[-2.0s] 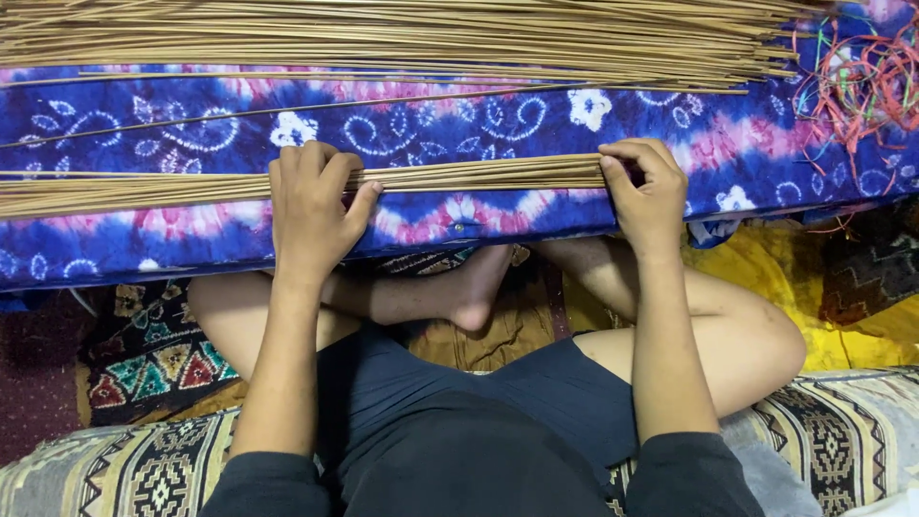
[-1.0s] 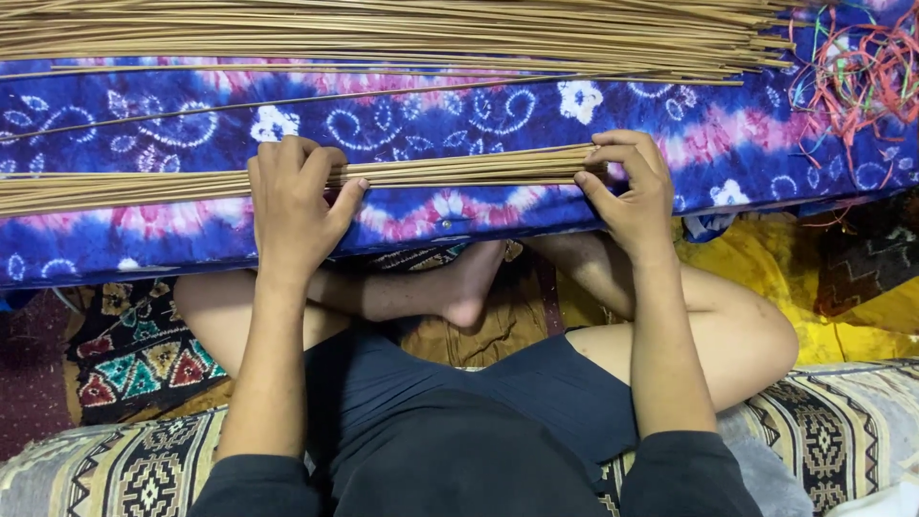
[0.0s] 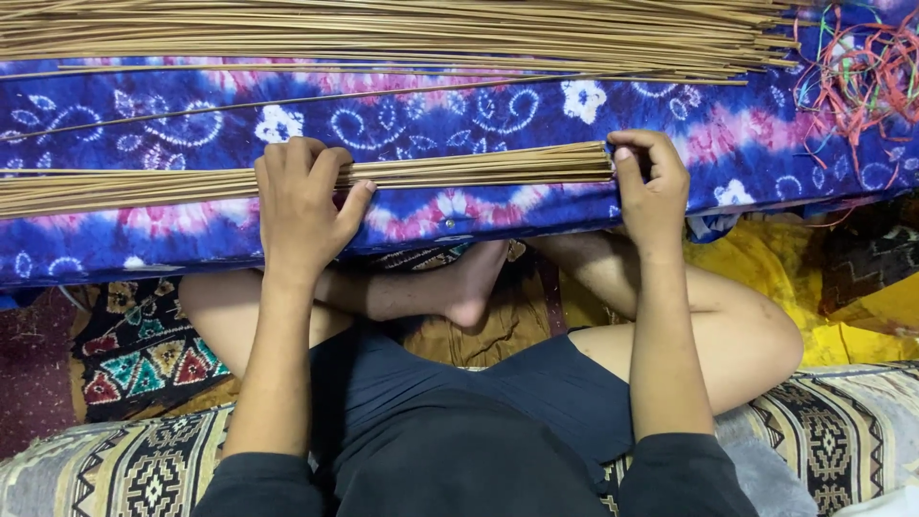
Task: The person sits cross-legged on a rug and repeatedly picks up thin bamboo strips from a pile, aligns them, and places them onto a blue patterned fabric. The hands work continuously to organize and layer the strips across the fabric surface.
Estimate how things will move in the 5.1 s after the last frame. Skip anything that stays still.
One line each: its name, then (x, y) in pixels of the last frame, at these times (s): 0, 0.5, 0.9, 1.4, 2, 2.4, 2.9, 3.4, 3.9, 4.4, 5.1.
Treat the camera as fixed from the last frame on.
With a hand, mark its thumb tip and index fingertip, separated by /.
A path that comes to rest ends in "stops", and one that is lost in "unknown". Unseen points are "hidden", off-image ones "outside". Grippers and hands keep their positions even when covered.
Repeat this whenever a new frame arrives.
small bundle of bamboo strips: (370, 174) (373, 172) (374, 174) (370, 174) (372, 170) (410, 170) (408, 172) (413, 173) (412, 175) (417, 173) (442, 174)
left hand: (376, 180)/(347, 165) (379, 181)/(345, 163) (387, 182)/(345, 165) (386, 183)/(347, 167) (378, 181)/(348, 153) (412, 180)/(401, 160) (408, 183)/(399, 159) (410, 189)/(404, 163) (411, 182)/(395, 166) (410, 179)/(387, 168) (430, 180)/(438, 165)
right hand: (622, 151)/(612, 141) (599, 152)/(596, 145) (598, 152)/(593, 147) (632, 136)/(615, 96) (600, 144)/(590, 125) (598, 144)/(586, 139) (603, 153)/(596, 147) (603, 144)/(592, 131) (595, 155)/(585, 142) (588, 167)/(583, 159) (584, 168)/(576, 162)

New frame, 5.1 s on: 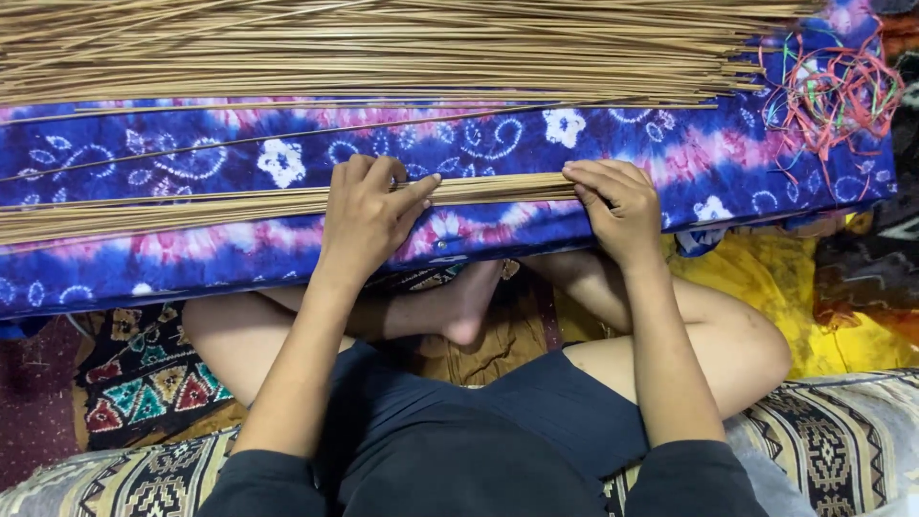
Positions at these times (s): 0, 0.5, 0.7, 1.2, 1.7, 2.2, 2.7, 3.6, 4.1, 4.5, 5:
small bundle of bamboo strips: (438, 191) (439, 192) (440, 191) (432, 195) (372, 189) (285, 203) stops
single thin bamboo strip: (293, 134) (293, 134) (293, 134) (293, 134) (309, 131) (313, 141) (290, 246) (412, 229) (357, 243) (357, 247) (363, 247)
left hand: (426, 198)/(433, 184) (431, 192)/(438, 180) (425, 195)/(434, 182) (430, 196)/(427, 176) (354, 141)/(346, 118) (357, 131)/(348, 132) (405, 229)/(397, 228) (345, 244)/(332, 254) (347, 242)/(332, 245) (354, 243)/(346, 246) (367, 242)/(355, 245)
right hand: (573, 179)/(564, 174) (568, 183)/(553, 179) (567, 185)/(555, 177) (573, 183)/(559, 166) (606, 156)/(592, 144) (523, 122)/(523, 77) (443, 222)/(443, 220) (513, 214)/(519, 213) (514, 215)/(512, 213) (501, 222)/(501, 222) (500, 225)/(497, 227)

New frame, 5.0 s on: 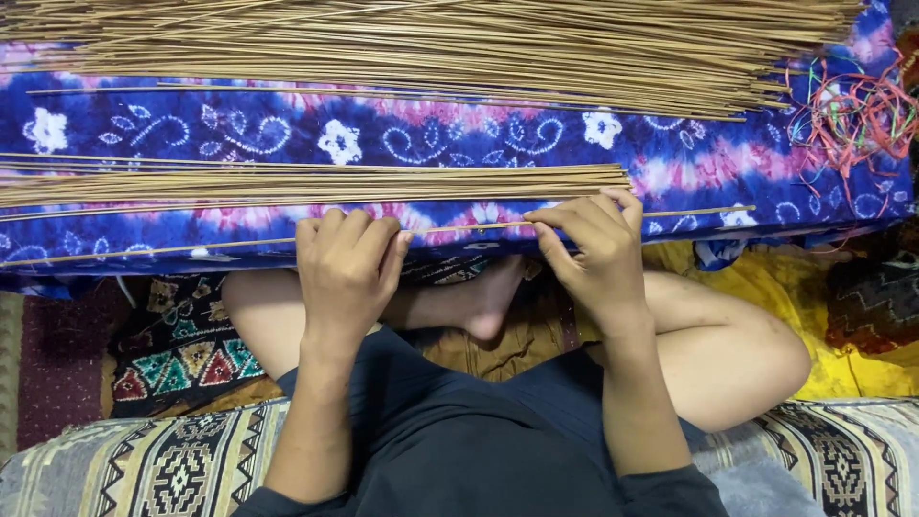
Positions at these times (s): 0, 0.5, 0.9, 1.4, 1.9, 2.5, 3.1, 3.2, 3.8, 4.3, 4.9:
single thin bamboo strip: (402, 231) (358, 220) (401, 226) (467, 223) (492, 225) (510, 231) (482, 236) (490, 220) (382, 239) (426, 240) (499, 243)
left hand: (407, 226)/(396, 228) (350, 214)/(338, 223) (360, 229)/(340, 228) (393, 236)/(371, 242) (359, 234)/(341, 249) (371, 233)/(355, 258) (421, 246)/(410, 246) (367, 229)/(359, 235) (383, 234)/(371, 241) (416, 231)/(395, 245) (440, 241)/(428, 241)
right hand: (533, 222)/(530, 222) (579, 210)/(574, 210) (541, 222)/(542, 224) (555, 216)/(559, 218) (532, 222)/(536, 227) (489, 229)/(495, 229) (493, 230)/(495, 229) (532, 216)/(534, 218) (541, 220)/(543, 222) (524, 226)/(525, 225) (502, 242)/(502, 239)

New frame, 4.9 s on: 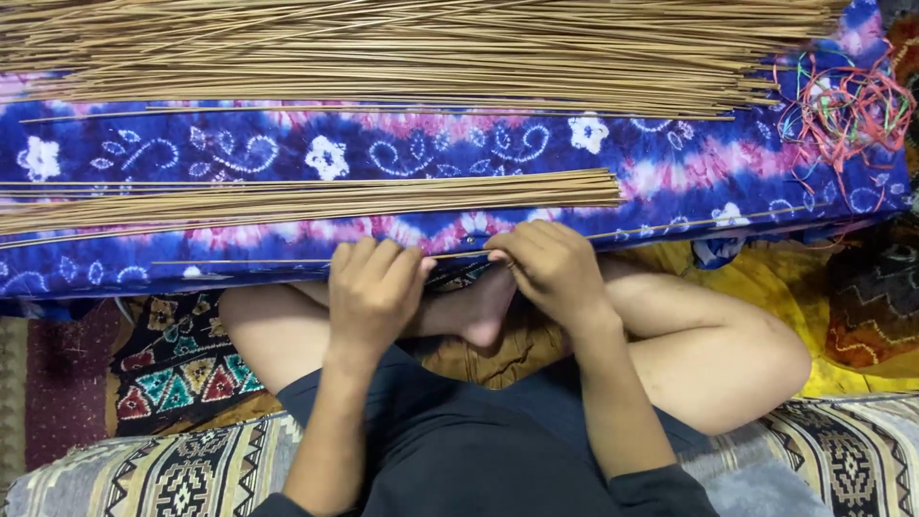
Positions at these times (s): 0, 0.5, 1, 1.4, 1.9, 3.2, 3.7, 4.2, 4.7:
single thin bamboo strip: (488, 251) (490, 242) (391, 236) (343, 238) (383, 252) (422, 249) (448, 236) (501, 244) (476, 257)
left hand: (431, 252)/(420, 252) (371, 246)/(358, 262) (334, 240)/(322, 253) (338, 233)/(316, 241) (375, 245)/(345, 259) (366, 263)/(334, 278) (332, 257)/(302, 273) (333, 256)/(313, 280) (386, 253)/(372, 267)
right hand: (493, 249)/(494, 247) (503, 238)/(522, 236) (538, 224)/(553, 227) (529, 227)/(540, 228) (512, 237)/(521, 242) (516, 239)/(521, 239) (521, 232)/(523, 231) (515, 243)/(520, 242) (483, 258)/(490, 259)

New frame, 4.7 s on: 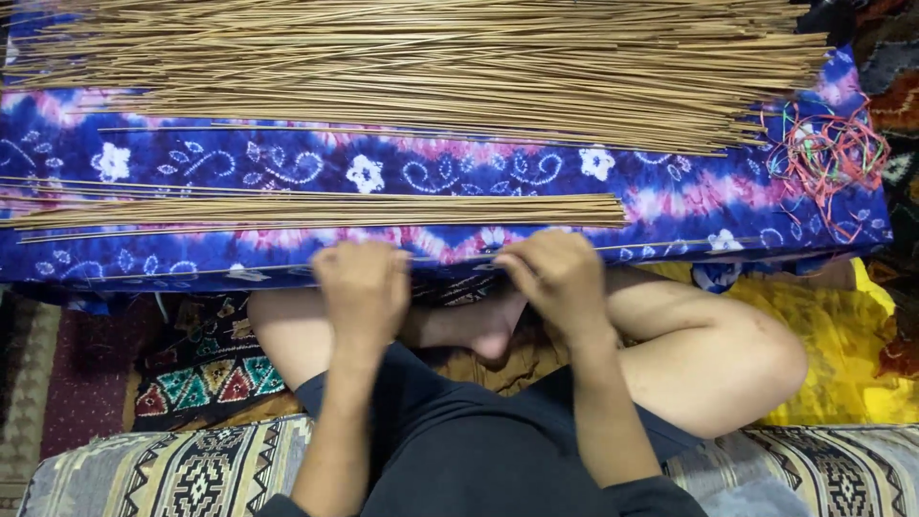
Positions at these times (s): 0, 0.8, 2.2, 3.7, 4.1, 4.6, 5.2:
small bundle of bamboo strips: (352, 211) (352, 211) (352, 211) (372, 204) (374, 203) (375, 201) (394, 208)
single thin bamboo strip: (491, 256) (430, 259) (422, 257) hidden hidden hidden hidden
left hand: (410, 248)/(396, 261) (400, 255)/(377, 273) (417, 256)/(405, 256) (359, 198)/(348, 194) (361, 196)/(347, 183) (372, 205)/(351, 182) (411, 225)/(387, 191)
right hand: (498, 256)/(504, 258) (500, 251)/(505, 251) (513, 249)/(514, 248) (578, 199)/(579, 197) (593, 198)/(580, 192) (613, 212)/(606, 176) (591, 201)/(581, 190)

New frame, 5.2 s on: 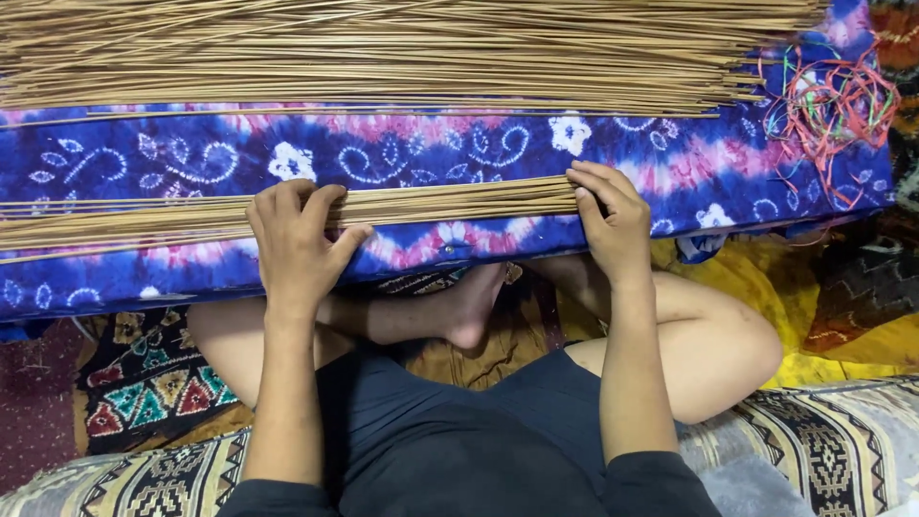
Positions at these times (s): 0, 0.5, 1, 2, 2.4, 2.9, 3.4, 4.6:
left hand: (372, 229)/(340, 193) (368, 211)/(337, 198) (366, 211)/(335, 203) (369, 215)/(333, 206) (373, 216)/(336, 208) (355, 216)/(331, 208) (329, 196)/(317, 214) (345, 223)/(332, 220)
right hand: (578, 188)/(566, 175) (554, 197)/(553, 176) (549, 203)/(558, 181) (559, 223)/(565, 202) (553, 226)/(570, 210) (554, 190)/(553, 185) (666, 142)/(614, 108) (690, 157)/(673, 162)

